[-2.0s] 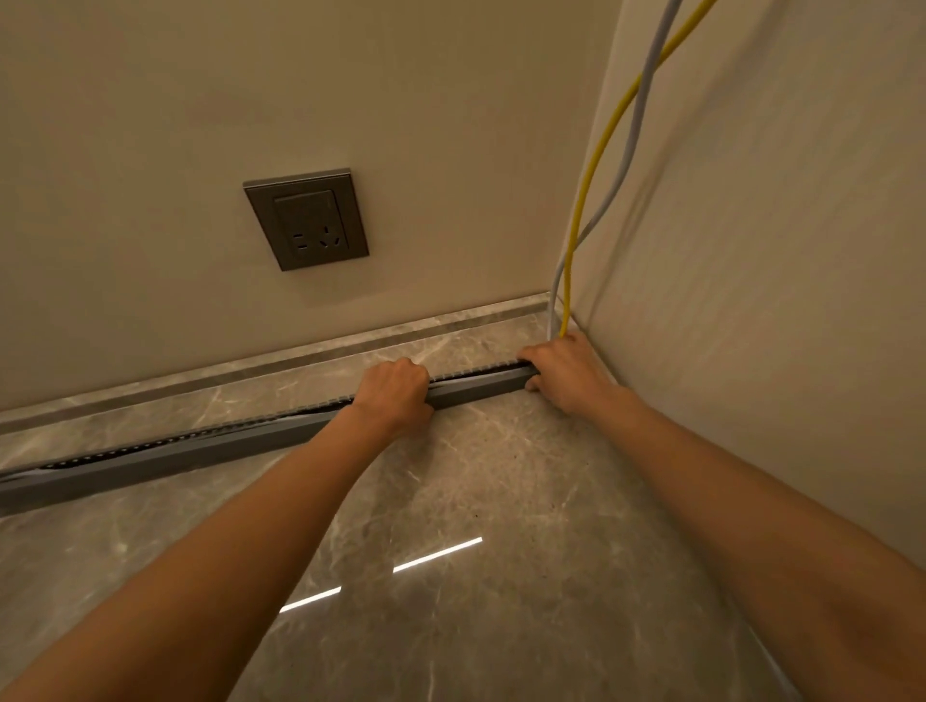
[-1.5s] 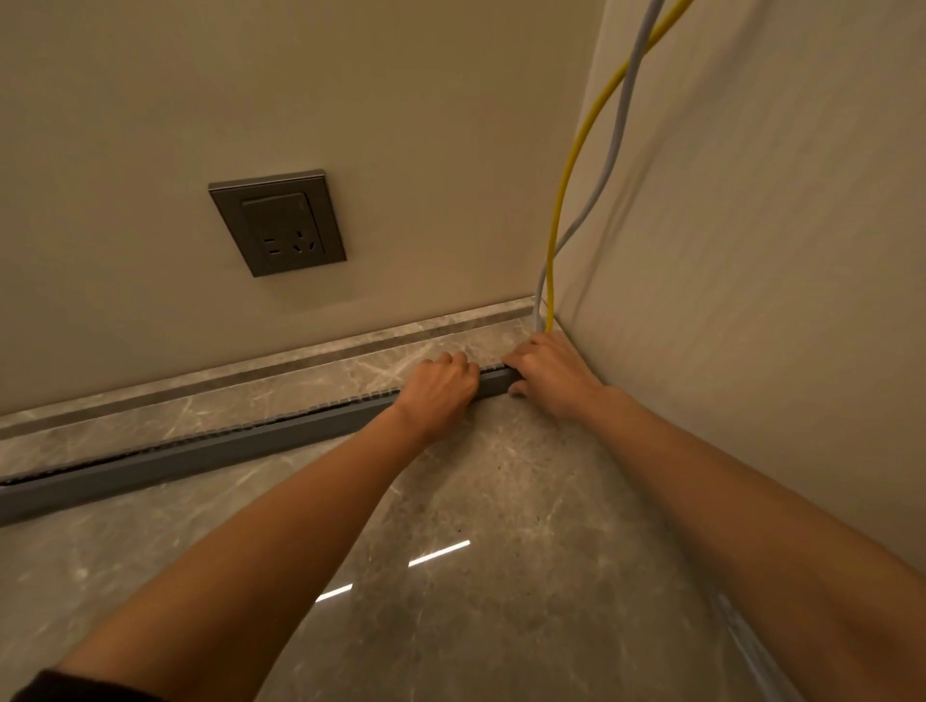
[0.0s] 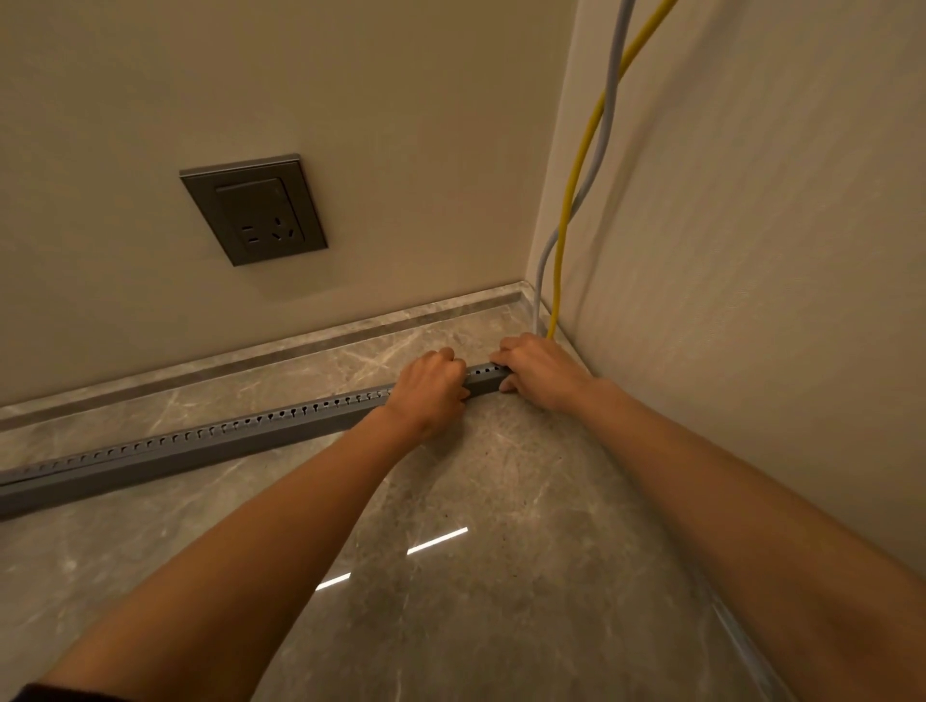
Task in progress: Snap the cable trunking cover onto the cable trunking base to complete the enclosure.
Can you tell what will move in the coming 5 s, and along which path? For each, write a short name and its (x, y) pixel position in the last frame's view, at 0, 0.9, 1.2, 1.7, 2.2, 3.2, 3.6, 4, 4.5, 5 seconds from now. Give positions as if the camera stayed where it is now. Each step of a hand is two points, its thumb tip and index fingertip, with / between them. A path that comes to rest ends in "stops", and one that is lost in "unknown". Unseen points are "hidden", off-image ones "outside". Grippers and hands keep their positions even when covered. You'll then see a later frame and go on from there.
gray trunking cover: (29, 498) outside outside outside outside (9, 499) (0, 505) (19, 498) (22, 497) (40, 491)
gray slotted trunking base: (29, 475) outside outside outside outside (8, 475) (0, 479) (19, 475) (22, 475) (39, 471)
left hand: (467, 381)/(456, 370) (381, 406)/(378, 381) (381, 411)/(369, 387) (371, 412)/(362, 391) (289, 439)/(285, 411) (252, 433)/(251, 416) (179, 462)/(179, 429) (181, 456)/(183, 428) (134, 465)/(133, 448) (108, 476)/(121, 449)
right hand: (501, 379)/(494, 360) (403, 405)/(409, 375) (409, 407)/(412, 377) (403, 406)/(413, 387) (313, 432)/(321, 402) (278, 431)/(291, 405) (200, 456)/(219, 419) (198, 455)/(212, 424) (173, 458)/(191, 430) (139, 470)/(161, 439)

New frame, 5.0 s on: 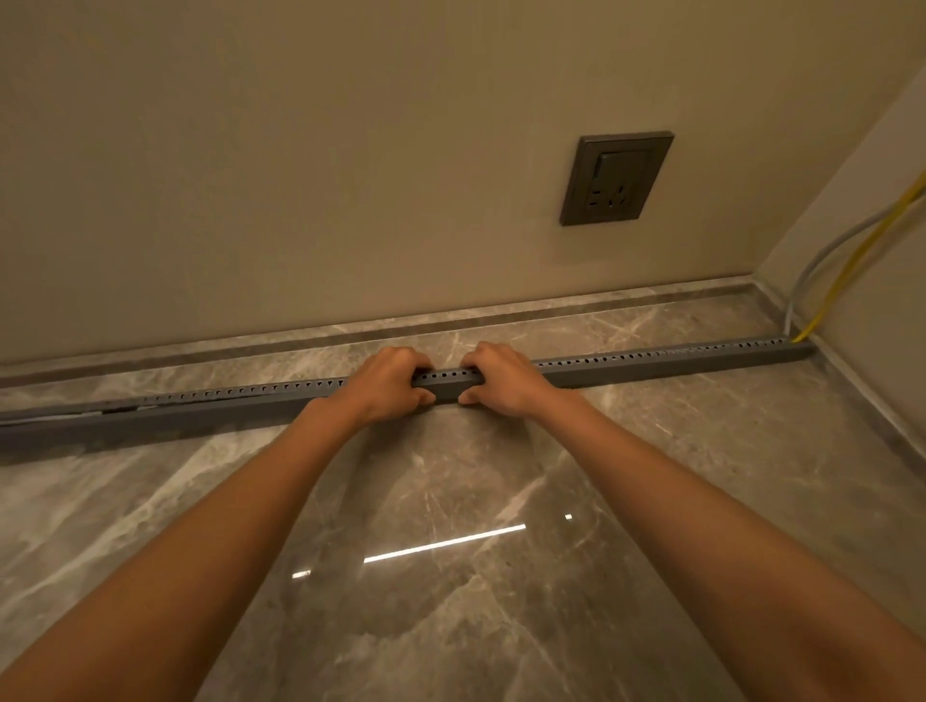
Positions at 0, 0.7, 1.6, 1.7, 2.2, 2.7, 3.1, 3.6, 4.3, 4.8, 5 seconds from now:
gray trunking cover: (376, 398) (412, 392) (403, 393) (402, 394) (391, 398) (387, 401) (388, 406) (427, 397) (375, 410) (312, 417) (295, 421)
gray slotted trunking base: (376, 381) (410, 376) (403, 377) (402, 378) (392, 382) (387, 383) (387, 388) (425, 381) (375, 392) (311, 400) (294, 404)
left hand: (433, 393)/(430, 373) (393, 394)/(386, 376) (326, 401)/(323, 383) (298, 408)/(295, 389) (229, 413)/(227, 402) (189, 432)/(196, 405) (149, 438)/(142, 410) (97, 447)/(97, 419) (73, 448)/(79, 422) outside outside
right hand: (456, 392)/(460, 370) (418, 388)/(426, 378) (350, 404)/(354, 384) (348, 406)/(356, 388) (246, 412)/(264, 395) (237, 419)/(249, 397) (183, 427)/(198, 403) (131, 435)/(160, 410) (102, 441)/(128, 418) (3, 451)/(36, 424) (5, 452)/(33, 428)

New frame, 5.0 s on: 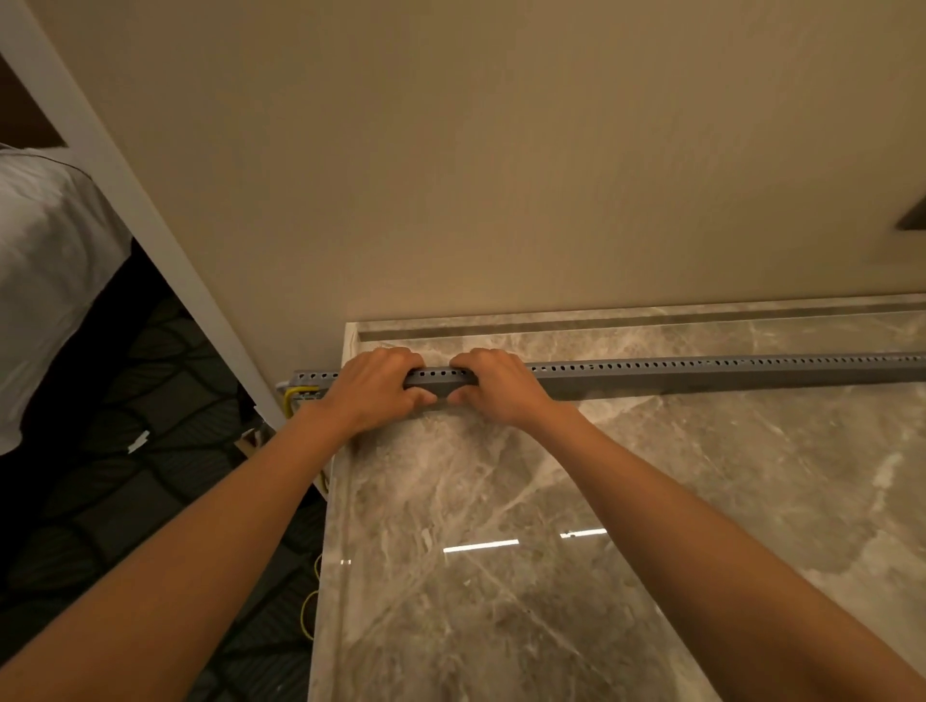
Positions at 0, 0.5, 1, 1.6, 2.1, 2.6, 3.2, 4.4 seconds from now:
gray trunking cover: (810, 375) (808, 376) (798, 378) (814, 377) (793, 358) (732, 360) (729, 359) (741, 318)
gray slotted trunking base: (810, 360) (807, 360) (797, 362) (814, 361) (792, 372) (729, 375) (728, 373) (742, 330)
left hand: (434, 387)/(423, 370) (359, 392)/(348, 377) (324, 399)/(319, 377) (354, 401)/(355, 358) (404, 372)/(392, 354) (615, 363)/(611, 349) (829, 351)/(820, 342) (802, 314)/(783, 314)
right hand: (446, 390)/(449, 373) (390, 393)/(401, 378) (380, 394)/(396, 381) (409, 396)/(415, 364) (504, 371)/(497, 348) (723, 378)/(709, 348) outside (914, 315)/(893, 312)

